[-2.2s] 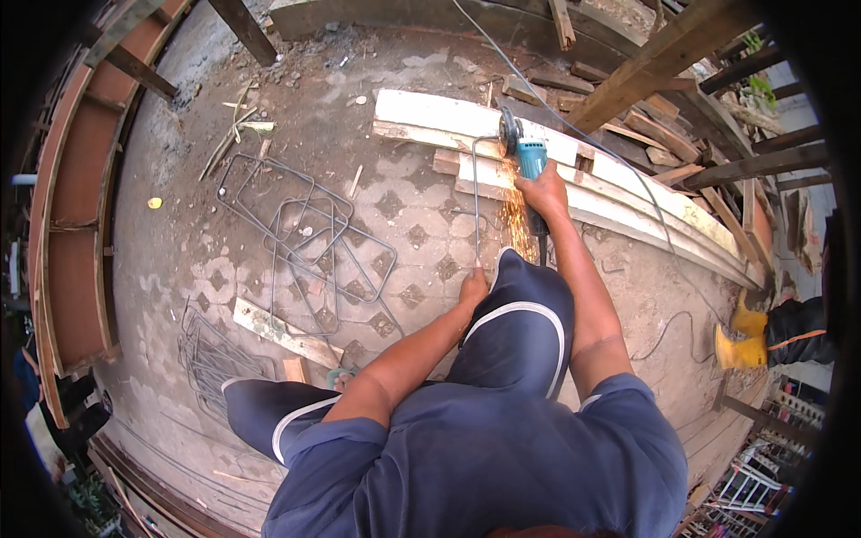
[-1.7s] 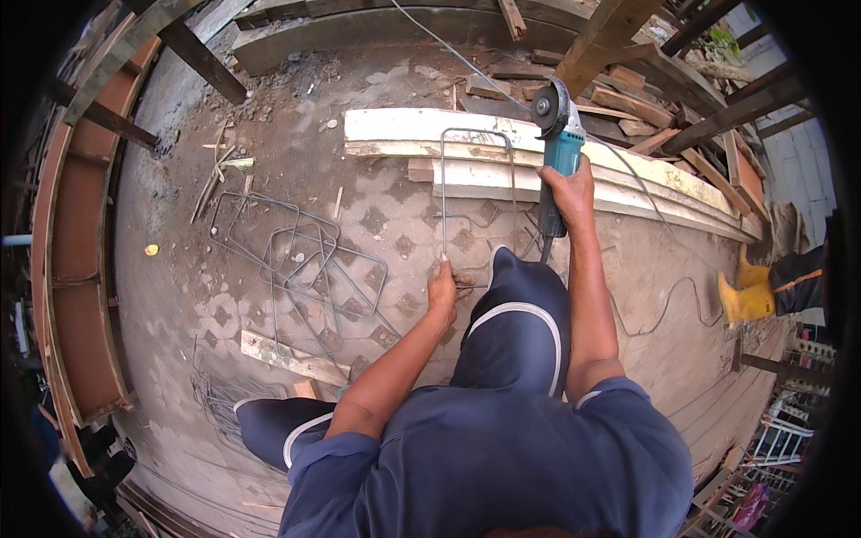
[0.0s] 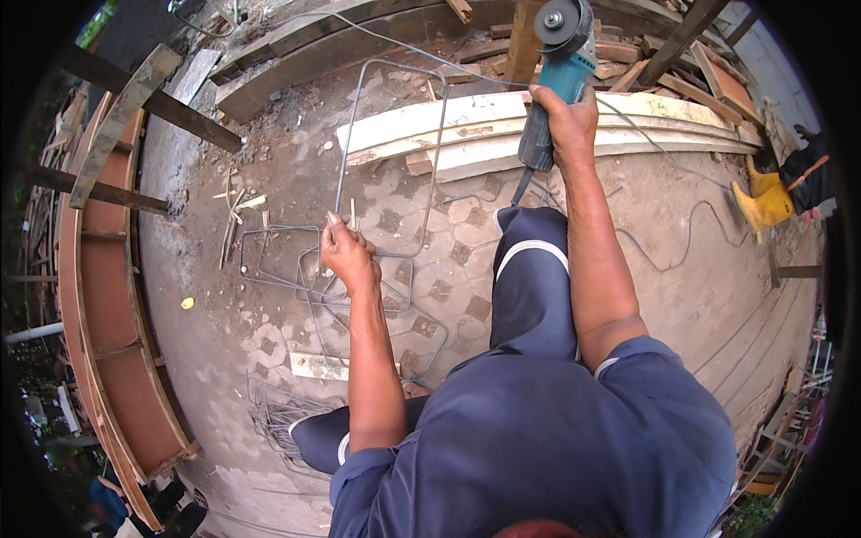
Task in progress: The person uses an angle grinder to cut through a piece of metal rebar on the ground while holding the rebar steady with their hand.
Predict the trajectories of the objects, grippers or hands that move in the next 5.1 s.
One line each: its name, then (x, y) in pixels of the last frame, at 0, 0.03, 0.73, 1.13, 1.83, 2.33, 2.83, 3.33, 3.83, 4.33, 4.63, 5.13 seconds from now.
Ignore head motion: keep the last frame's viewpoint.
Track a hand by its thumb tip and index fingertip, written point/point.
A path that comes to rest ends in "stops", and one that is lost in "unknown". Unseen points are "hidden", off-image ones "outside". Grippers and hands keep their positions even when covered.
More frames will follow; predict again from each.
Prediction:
teal angle grinder: (561, 78) (554, 76) (562, 82) (572, 82) (561, 77) (566, 65) (559, 62) (562, 63) (636, 92) (690, 160) (712, 189) (683, 196)
rectangular rebar stirrup: (390, 159) (388, 187) (388, 200) (376, 176) (361, 183) (250, 375) (288, 427) (243, 349) (249, 330) stops
rectangular rebar stirrup: (299, 261) (299, 261) (299, 261) (299, 261) (299, 261) (299, 261) (299, 261) (299, 261) (299, 261) (274, 248) (350, 228) (427, 198)
left hand: (334, 217)/(350, 222) (338, 218)/(350, 225) (418, 242)/(406, 238) (400, 213)/(390, 205) (356, 222)/(352, 216) (232, 422)/(241, 413) (295, 462)/(298, 454) (243, 372)/(251, 368) (308, 277)/(304, 289) (269, 244)/(271, 244) (328, 208)/(328, 203) (461, 188)/(446, 180)
right hand: (535, 89)/(554, 81) (531, 88)/(550, 81) (540, 83)/(557, 81) (550, 85)/(568, 83) (536, 82)/(555, 79) (543, 83)/(548, 90) (539, 77)/(543, 80) (545, 80)/(551, 77) (615, 108)/(616, 113) (667, 164)/(673, 164) (681, 191)/(696, 191) (658, 198)/(676, 194)

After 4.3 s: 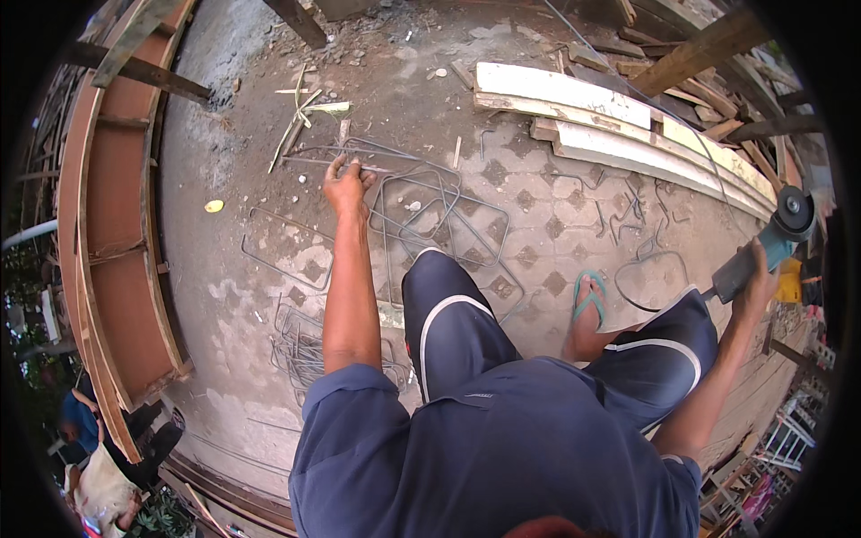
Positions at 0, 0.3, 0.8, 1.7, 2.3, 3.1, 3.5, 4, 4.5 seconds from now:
teal angle grinder: (771, 245) (778, 275) (759, 268) (672, 268) (689, 232) (660, 163) (631, 137) (628, 133) (627, 130)
rectangular rebar stirrup: (361, 164) (476, 171) (548, 166) (543, 199) (600, 183) (604, 167) stops
left hand: (354, 159)/(354, 159) (460, 142)/(456, 136) (584, 170)/(569, 156) (507, 231)/(509, 233) (570, 211)/(579, 234) (589, 204)/(599, 232) stops
right hand: (757, 240)/(758, 239) (761, 265)/(767, 268) (746, 263)/(753, 262) (660, 276)/(673, 265) (679, 243)/(695, 225) (653, 178)/(664, 165) (628, 156)/(639, 141) (625, 153)/(637, 137) (625, 152)/(637, 134)

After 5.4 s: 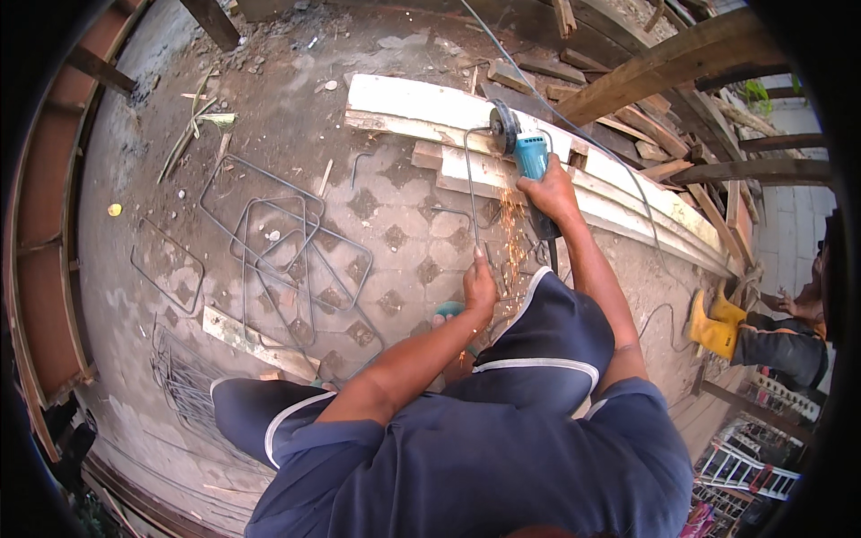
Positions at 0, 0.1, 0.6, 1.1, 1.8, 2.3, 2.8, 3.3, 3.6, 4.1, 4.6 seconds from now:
teal angle grinder: (531, 156) (529, 159) (531, 152) (531, 156) (529, 158) (529, 157) (592, 150) (603, 136) (577, 130) (580, 137) (580, 140)
rectangular rebar stirrup: (509, 204) (508, 203) (509, 201) (507, 202) (503, 208) (500, 208) (501, 202) (288, 200) (142, 360) hidden hidden
left hand: (474, 250)/(493, 276) (474, 248)/(490, 274) (474, 250)/(484, 271) (473, 247)/(483, 268) (467, 248)/(477, 270) (467, 247)/(476, 266) (449, 237)/(452, 269) (262, 242)/(266, 233) (150, 393)/(152, 377) (224, 292)/(214, 306) (263, 264)/(264, 255)
right hand: (521, 181)/(548, 162) (521, 184)/(549, 162) (521, 178)/(547, 158) (518, 181)/(544, 164) (516, 182)/(545, 164) (519, 183)/(546, 164) (574, 166)/(591, 155) (579, 145)/(590, 136) (551, 139)/(558, 132) (559, 145)/(567, 138) (560, 152)/(569, 147)

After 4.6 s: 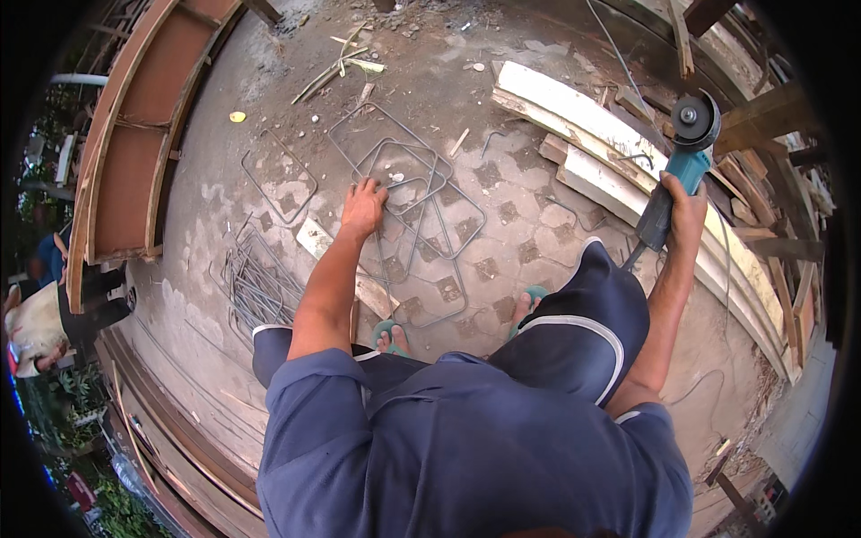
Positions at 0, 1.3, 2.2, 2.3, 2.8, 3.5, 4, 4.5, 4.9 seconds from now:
teal angle grinder: (685, 167) (681, 177) (682, 190) (682, 191) (690, 198) (643, 180) (628, 161) (620, 152) (625, 154)
rectangular rebar stirrup: (390, 157) (516, 209) (503, 228) (494, 227) (571, 198) (586, 205) (596, 204) stops
left hand: (381, 199)/(383, 192) (500, 272)/(478, 270) (473, 256)/(475, 279) (466, 260)/(466, 283) (537, 232)/(537, 254) (552, 232)/(554, 259) (568, 235)/(573, 266) stops
right hand: (667, 171)/(675, 171) (664, 182)/(674, 180) (667, 192)/(673, 192) (667, 196)/(672, 195) (673, 205)/(684, 203) (630, 199)/(648, 192) (617, 184)/(637, 174) (611, 175)/(634, 164) (617, 176)/(637, 166)

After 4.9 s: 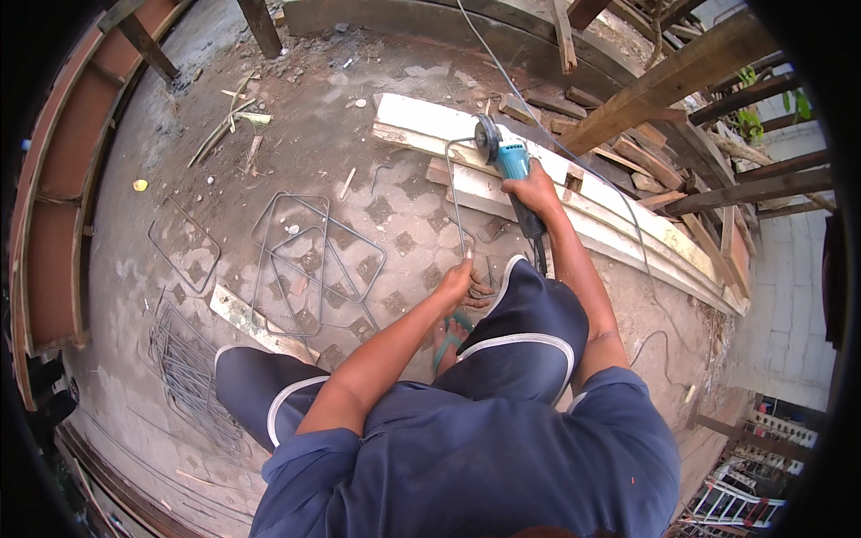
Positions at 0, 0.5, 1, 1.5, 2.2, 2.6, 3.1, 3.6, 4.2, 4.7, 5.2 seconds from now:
teal angle grinder: (513, 159) (540, 158) (510, 161) (512, 157) (511, 156) (512, 157) (513, 157) (514, 159) (513, 157) (512, 157) (552, 153)
left hand: (467, 250)/(478, 277) (464, 258)/(476, 278) (465, 258)/(477, 278) (469, 257)/(480, 276) (476, 256)/(489, 278) (476, 257)/(488, 277) (475, 257)/(488, 275) (474, 255)/(485, 276) (474, 257)/(484, 274) (471, 257)/(481, 273) (450, 248)/(455, 262)
right hand: (507, 182)/(526, 168) (529, 177)/(548, 165) (504, 185)/(526, 168) (505, 183)/(529, 162) (506, 182)/(527, 163) (506, 183)/(528, 162) (506, 184)/(530, 162) (507, 184)/(530, 163) (507, 184)/(530, 164) (507, 183)/(530, 163) (540, 172)/(551, 160)

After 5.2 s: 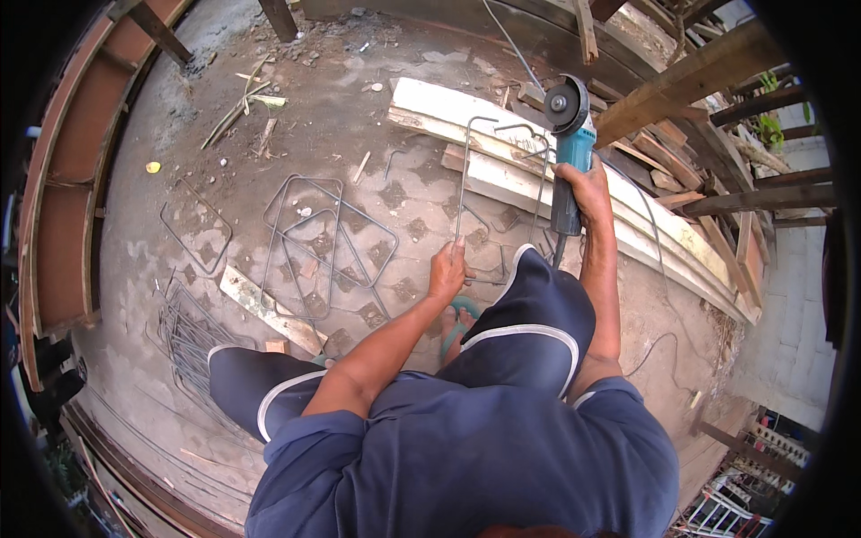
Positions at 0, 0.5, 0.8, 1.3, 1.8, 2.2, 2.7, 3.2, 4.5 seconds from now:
teal angle grinder: (573, 148) (572, 130) (547, 124) (559, 136) (555, 136) (553, 138) (565, 143) (558, 146) (631, 185)
rectangular rebar stirrup: (502, 199) (287, 177) (173, 270) (184, 220) stops
rectangular rebar stirrup: (301, 245) (301, 245) (301, 245) (301, 245) (307, 241) (299, 250) (332, 238) (332, 231) (456, 166)
left hand: (464, 238)/(469, 253) (266, 224)/(286, 234) (168, 275)/(187, 280) (301, 254)/(294, 269) (270, 275)/(267, 276) (261, 230)/(262, 234) (364, 276)/(361, 305) (377, 283)/(381, 293) (396, 197)/(399, 204)
right hand: (560, 167)/(571, 156) (557, 139)/(562, 132) (534, 133)/(538, 127) (541, 142)/(545, 138) (543, 147)/(549, 142) (541, 147)/(548, 144) (548, 154)/(557, 148) (544, 158)/(550, 151) (616, 193)/(622, 185)

